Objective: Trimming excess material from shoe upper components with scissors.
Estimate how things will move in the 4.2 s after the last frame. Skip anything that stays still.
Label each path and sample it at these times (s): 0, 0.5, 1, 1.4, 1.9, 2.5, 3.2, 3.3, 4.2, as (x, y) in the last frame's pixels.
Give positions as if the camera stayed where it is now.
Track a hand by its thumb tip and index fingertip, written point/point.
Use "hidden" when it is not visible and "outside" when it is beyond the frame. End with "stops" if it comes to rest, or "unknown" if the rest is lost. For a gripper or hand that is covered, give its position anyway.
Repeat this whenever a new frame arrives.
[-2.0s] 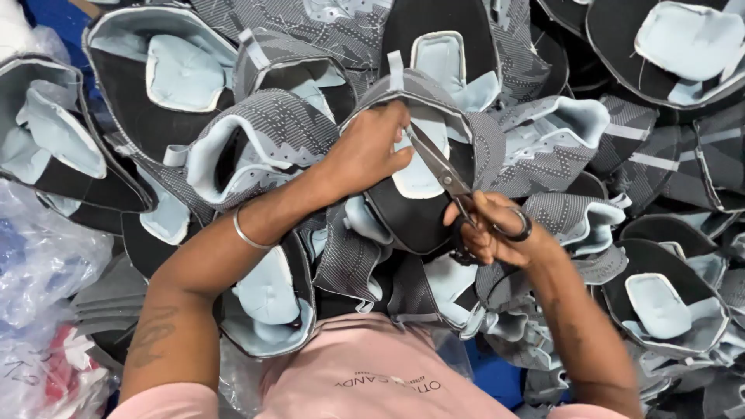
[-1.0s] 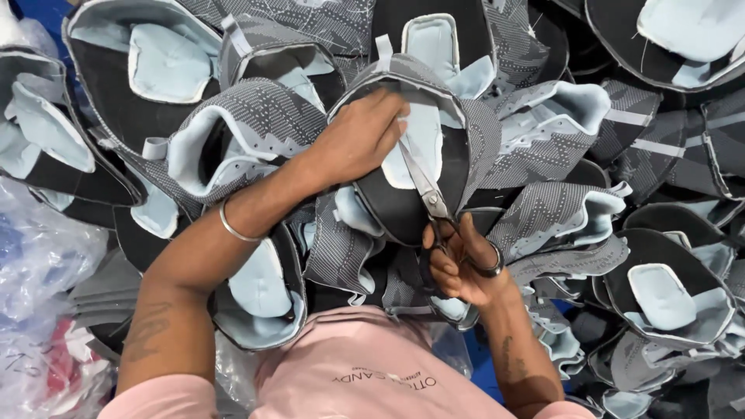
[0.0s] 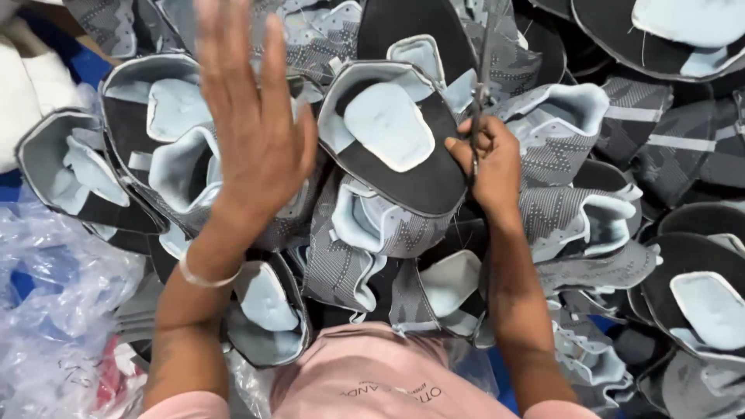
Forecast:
metal scissors with black handles: (480, 99) (531, 102) (503, 102) (530, 109) (543, 42) (512, 145) (425, 155) (414, 153) (551, 137)
grey knit shoe upper with pale blue lining: (392, 134) (386, 97) (413, 118) (455, 100) (445, 107) (367, 15) (410, 39) (418, 44) (440, 108)
left hand: (292, 100)/(276, 22) (327, 126)/(334, 93) (376, 112)/(385, 96) (419, 207)/(408, 179) (392, 137)/(384, 131) (297, 75)/(302, 68) (338, 125)/(332, 96) (346, 125)/(343, 98) (377, 159)/(391, 119)
right hand: (447, 142)/(461, 133) (518, 142)/(495, 131) (463, 157)/(475, 135) (479, 150)/(480, 100) (438, 166)/(445, 121) (445, 162)/(477, 137) (406, 165)/(438, 148) (396, 173)/(434, 145) (480, 161)/(514, 128)

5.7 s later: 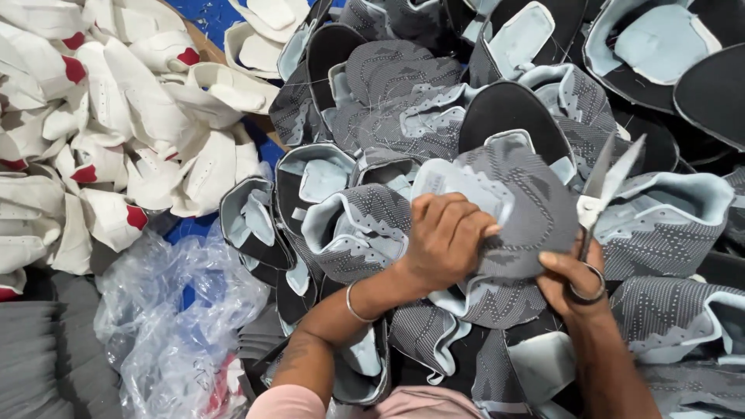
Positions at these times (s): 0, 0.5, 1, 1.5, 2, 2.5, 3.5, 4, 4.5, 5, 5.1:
metal scissors with black handles: (588, 212) (594, 243) (635, 218) (581, 163) (573, 168) (587, 182) (589, 180) (620, 176) (588, 171) (587, 171) (593, 177)
grey knit shoe upper with pale blue lining: (506, 209) (517, 213) (503, 215) (493, 224) (497, 237) (493, 244) (469, 189) (512, 191) (493, 197) stops
left hand: (499, 224)/(488, 217) (382, 141)/(387, 139) (473, 216)/(476, 197) (466, 184)/(461, 160) (473, 214)/(480, 187) (473, 213)/(477, 189) (429, 168)/(427, 166) (485, 207)/(481, 193) (498, 223)/(487, 212) (481, 199)/(473, 195) (452, 176)/(454, 174)
right hand: (537, 247)/(540, 207) (557, 269)/(555, 238) (587, 256)/(589, 231) (526, 206)/(541, 173) (518, 211)/(526, 181) (534, 231)/(550, 209) (547, 218)/(554, 187) (560, 215)/(574, 181) (536, 215)/(548, 189) (540, 220)/(551, 188) (544, 221)/(559, 190)

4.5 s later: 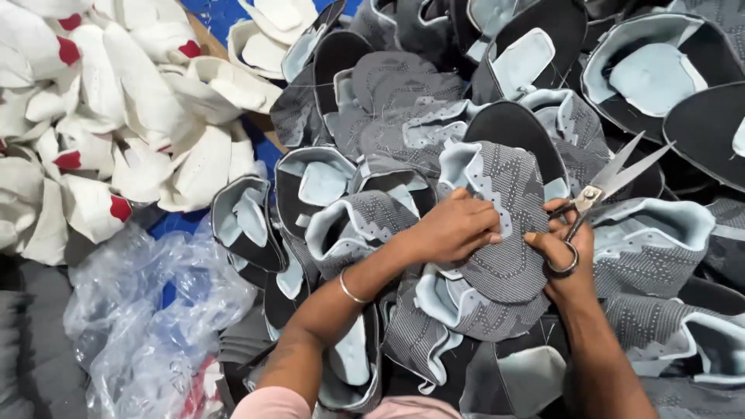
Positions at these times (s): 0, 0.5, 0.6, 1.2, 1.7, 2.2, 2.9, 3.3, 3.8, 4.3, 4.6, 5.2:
metal scissors with black handles: (588, 199) (587, 199) (593, 206) (603, 205) (605, 208) (601, 210) (533, 234) (529, 238) (546, 214) (619, 214) (604, 207) (615, 210)
grey knit shoe upper with pale blue lining: (495, 215) (494, 216) (496, 215) (521, 218) (489, 186) (499, 186) (394, 172) (389, 193) (450, 153) (413, 90) hidden hidden
left hand: (499, 241)/(489, 229) (484, 216)/(477, 211) (459, 191)/(460, 189) (457, 241)/(496, 194) (426, 182)/(459, 176) (407, 206)/(469, 181) (421, 215)/(433, 191) (397, 204)/(407, 187) (409, 149)/(416, 138) (422, 110)/(425, 111) (638, 326)/(686, 312) (505, 361)/(530, 312)
right hand: (534, 237)/(548, 212) (538, 242)/(550, 212) (542, 244)/(558, 215) (592, 231)/(564, 202) (572, 237)/(563, 213) (542, 237)/(555, 212) (513, 252)/(547, 222) (519, 249)/(538, 240) (527, 243)/(541, 238) (581, 228)/(578, 219) (576, 223)/(562, 214) (606, 220)/(587, 210)

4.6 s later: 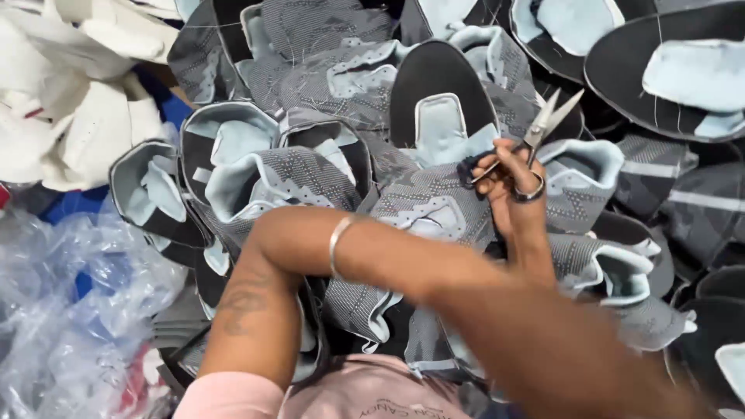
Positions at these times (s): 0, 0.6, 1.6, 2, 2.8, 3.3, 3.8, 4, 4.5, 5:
metal scissors with black handles: (533, 136) (543, 138) (422, 142) (428, 137) (435, 113) (492, 106) (525, 108) (500, 189) (455, 242) (454, 236)
grey knit shoe upper with pale blue lining: hidden hidden hidden hidden outside (401, 152) (407, 159) (406, 154) (409, 157) (414, 160)
left hand: (570, 246)/(610, 227) (453, 297)/(472, 248) (389, 246)/(394, 223) (357, 16)/(348, 12) (228, 2)/outside (273, 70)/(272, 66) (407, 168)/(405, 162) (410, 170)/(416, 153) (410, 172)/(419, 161) (419, 180)/(416, 172)
right hand: (508, 156)/(495, 148) (535, 150)/(518, 141) (399, 163)/(406, 154) (404, 156)/(406, 148) (407, 146)/(408, 129) (455, 152)/(451, 116) (476, 135)/(492, 123) (480, 225)/(473, 206) (487, 257)/(445, 264) (486, 249)/(444, 260)

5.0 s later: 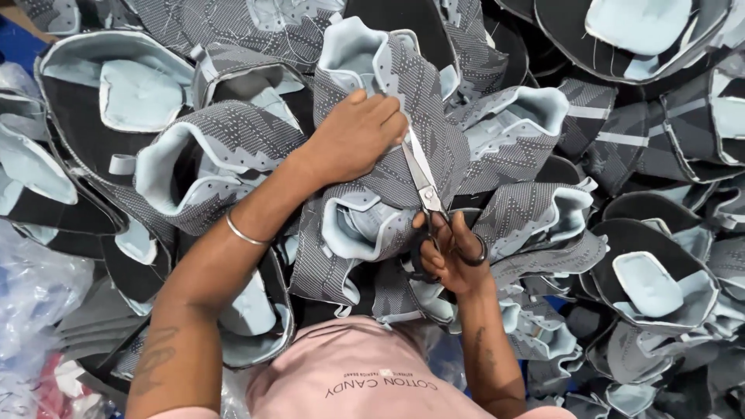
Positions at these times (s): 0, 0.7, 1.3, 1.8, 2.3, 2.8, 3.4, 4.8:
metal scissors with black handles: (428, 198) (429, 189) (412, 205) (474, 144) (425, 101) (439, 128) (415, 116) (401, 155)
grey knit shoe upper with pale blue lining: (393, 114) (395, 107) (390, 110) (383, 108) (373, 100) (386, 100) (369, 103) (364, 102)
left hand: (399, 139)/(396, 129) (383, 142)/(384, 128) (386, 135)/(385, 126) (367, 81)/(347, 46) (356, 107)/(342, 54) (408, 170)/(419, 158) (342, 81)/(353, 43) (347, 72)/(332, 65)
right hand: (462, 212)/(418, 223) (447, 214)/(418, 216) (448, 224)/(404, 236) (471, 175)/(442, 164) (403, 124)/(397, 119) (412, 126)/(408, 121) (408, 152)/(395, 140) (445, 176)/(390, 185)

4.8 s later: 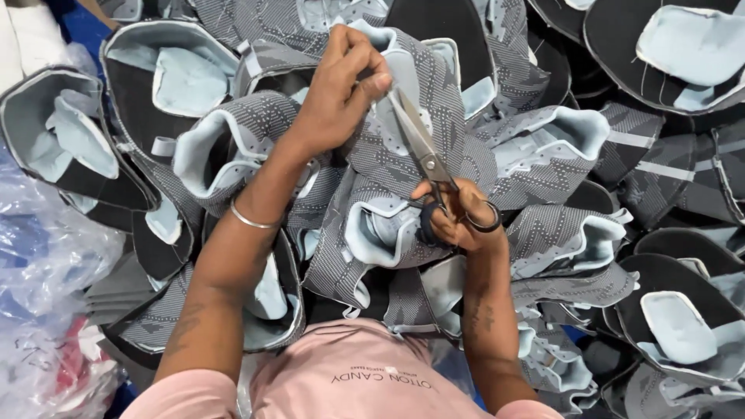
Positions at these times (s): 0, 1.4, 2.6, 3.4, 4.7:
metal scissors with black handles: (431, 165) (421, 168) (467, 145) (418, 142) (414, 161)
grey knit shoe upper with pale blue lining: (402, 111) (407, 111) (405, 90) (442, 50) (424, 59)
left hand: (389, 81)/(376, 74) (381, 83)/(372, 86) (370, 103)/(381, 40) (365, 99)/(352, 38) (344, 80)/(333, 40)
right hand: (472, 189)/(417, 193) (446, 202)/(406, 194) (436, 198)/(432, 169) (402, 163)/(434, 139) (447, 203)/(391, 191)

